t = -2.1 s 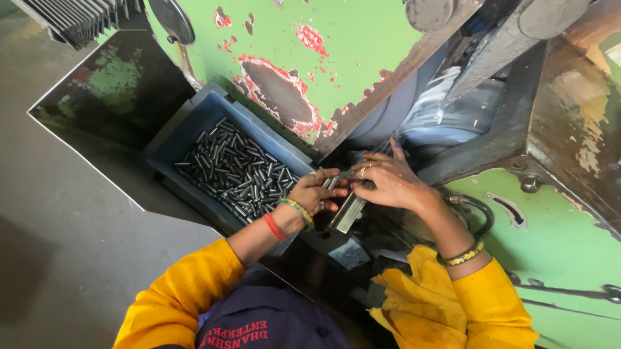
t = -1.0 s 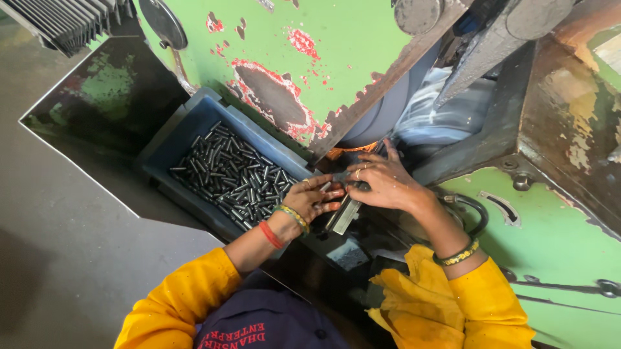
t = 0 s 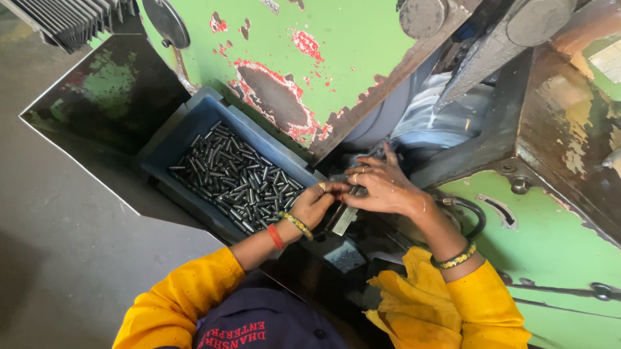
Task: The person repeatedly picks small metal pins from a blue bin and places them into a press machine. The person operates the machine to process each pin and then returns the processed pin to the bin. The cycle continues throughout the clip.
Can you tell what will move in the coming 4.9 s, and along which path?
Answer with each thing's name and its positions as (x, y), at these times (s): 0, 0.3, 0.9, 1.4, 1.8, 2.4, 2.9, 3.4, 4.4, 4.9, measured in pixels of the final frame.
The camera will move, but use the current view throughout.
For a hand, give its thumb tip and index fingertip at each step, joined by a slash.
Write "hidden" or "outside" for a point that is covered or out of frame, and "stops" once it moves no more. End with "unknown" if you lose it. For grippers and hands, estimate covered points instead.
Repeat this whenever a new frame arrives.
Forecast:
handful of small metal pins: (308, 180) (287, 169) (332, 193) (319, 197) hidden hidden hidden hidden hidden hidden
handful of small metal pins: hidden hidden hidden hidden hidden hidden hidden hidden (265, 184) (321, 188)
left hand: (335, 192)/(349, 185) (284, 148)/(286, 151) (327, 200)/(332, 186) (326, 201)/(329, 190) (301, 158)/(305, 146) (253, 191)/(239, 164) (264, 195)/(265, 182) (269, 206)/(270, 197) (280, 183)/(285, 182) (345, 198)/(334, 195)
right hand: (348, 202)/(350, 184) (350, 195)/(349, 185) (351, 188)/(349, 181) (345, 179)/(343, 175) (331, 187)/(331, 176) (331, 189)/(330, 183) (346, 191)/(347, 187) (343, 193)/(345, 189) (339, 180)/(341, 177) (344, 181)/(345, 178)

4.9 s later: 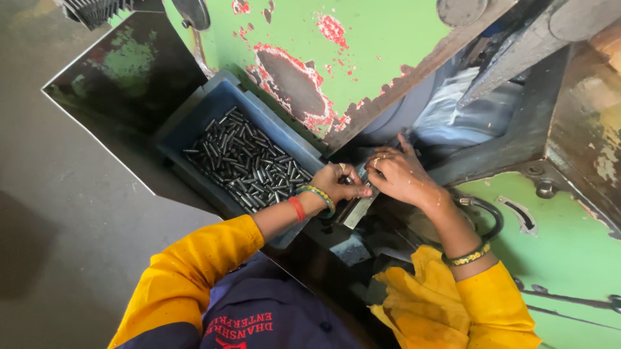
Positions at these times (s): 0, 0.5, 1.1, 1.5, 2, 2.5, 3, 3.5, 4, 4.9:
handful of small metal pins: (346, 180) (346, 176) (337, 178) (331, 179) (335, 185) (337, 192) (344, 191) (352, 189) (340, 189) hidden
left hand: (372, 192)/(360, 189) (364, 175)/(364, 175) (347, 188)/(353, 188) (343, 192)/(350, 164) (333, 194)/(342, 175) (355, 202)/(352, 192) (341, 192)/(362, 179) (353, 194)/(352, 185) (356, 197)/(354, 186) (295, 181)/(281, 168)
right hand: (371, 174)/(372, 171) (374, 168)/(370, 165) (359, 179)/(360, 165) (357, 196)/(360, 173) (367, 184)/(367, 172) (369, 180)/(368, 173) (362, 191)/(364, 172) (369, 179)/(369, 172) (367, 173)/(363, 166) (365, 177)/(363, 172)

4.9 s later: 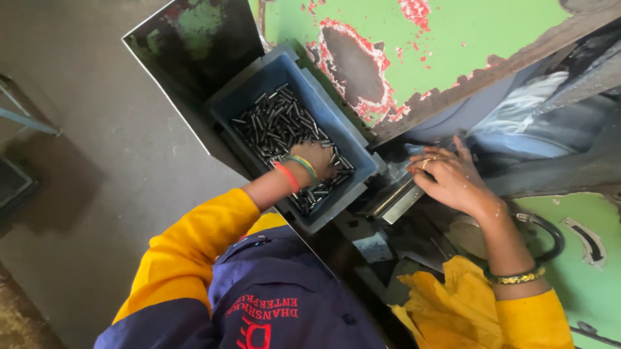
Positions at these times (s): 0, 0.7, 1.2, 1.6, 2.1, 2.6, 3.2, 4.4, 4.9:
handful of small metal pins: hidden hidden hidden hidden hidden hidden (325, 136) (387, 149) (378, 177)
left hand: (339, 170)/(326, 154) (340, 173)/(347, 159) (338, 178)/(351, 164) (332, 184)/(342, 169) (336, 184)/(334, 173) (344, 168)/(343, 164) (325, 125)/(328, 130) (386, 148)/(397, 134) (399, 184)/(399, 179)
right hand: (415, 177)/(413, 172) (425, 178)/(421, 174) (425, 179)/(421, 175) (426, 182)/(422, 178) (425, 182)/(423, 179) (427, 184)/(424, 180) (421, 176)/(421, 171) (418, 187)/(418, 171) (414, 187)/(413, 176)

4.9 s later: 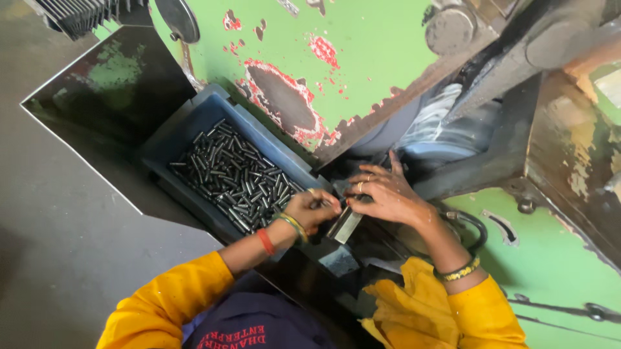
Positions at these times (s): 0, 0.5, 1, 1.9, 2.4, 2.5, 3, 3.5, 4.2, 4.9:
handful of small metal pins: (319, 204) (324, 167) (344, 174) (304, 180) (280, 183) (287, 190) (330, 191) (332, 196) (334, 203) (339, 196)
left hand: (339, 207)/(339, 202) (335, 170)/(331, 168) (342, 171)/(349, 170) (341, 191)/(355, 188) (275, 172)/(286, 169) (286, 179)/(294, 178) (354, 203)/(342, 188) (348, 182)/(353, 171) (351, 208)/(350, 202) (339, 200)/(345, 181)
right hand: (353, 208)/(351, 196) (341, 171)/(337, 163) (355, 176)/(353, 170) (356, 205)/(358, 196) (352, 201)/(347, 192) (354, 202)/(349, 193) (357, 195)/(352, 186) (356, 203)/(356, 187) (361, 190)/(357, 187) (360, 197)/(357, 189)

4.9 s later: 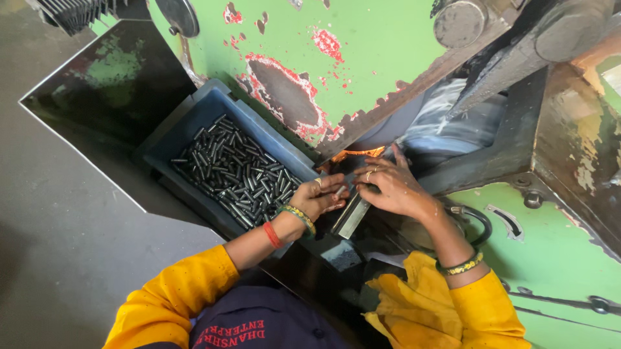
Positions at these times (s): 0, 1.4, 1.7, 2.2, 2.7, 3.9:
handful of small metal pins: hidden hidden hidden hidden (269, 175) (334, 192)
left hand: (340, 196)/(346, 177) (252, 218)/(244, 181) (248, 200)/(247, 168) (267, 197)/(269, 186) (269, 158)/(281, 157) (343, 173)/(353, 179)

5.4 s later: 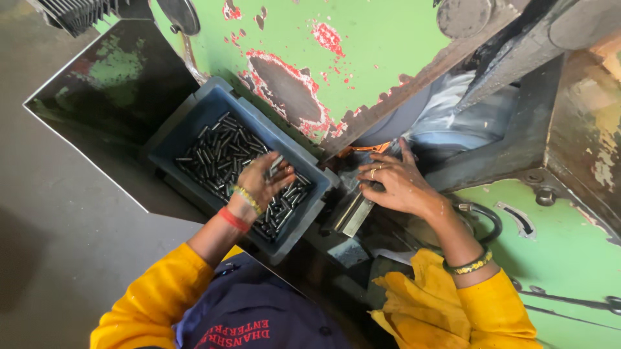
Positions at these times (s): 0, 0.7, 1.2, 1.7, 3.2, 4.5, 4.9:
handful of small metal pins: (275, 167) (346, 192) (340, 190) (326, 179) (348, 193) hidden (348, 194)
left hand: (272, 152)/(279, 155) (349, 192)/(356, 185) (361, 192)/(362, 189) (327, 182)/(339, 165) (347, 186)/(360, 180) (356, 193)/(360, 186) (345, 197)/(353, 184)

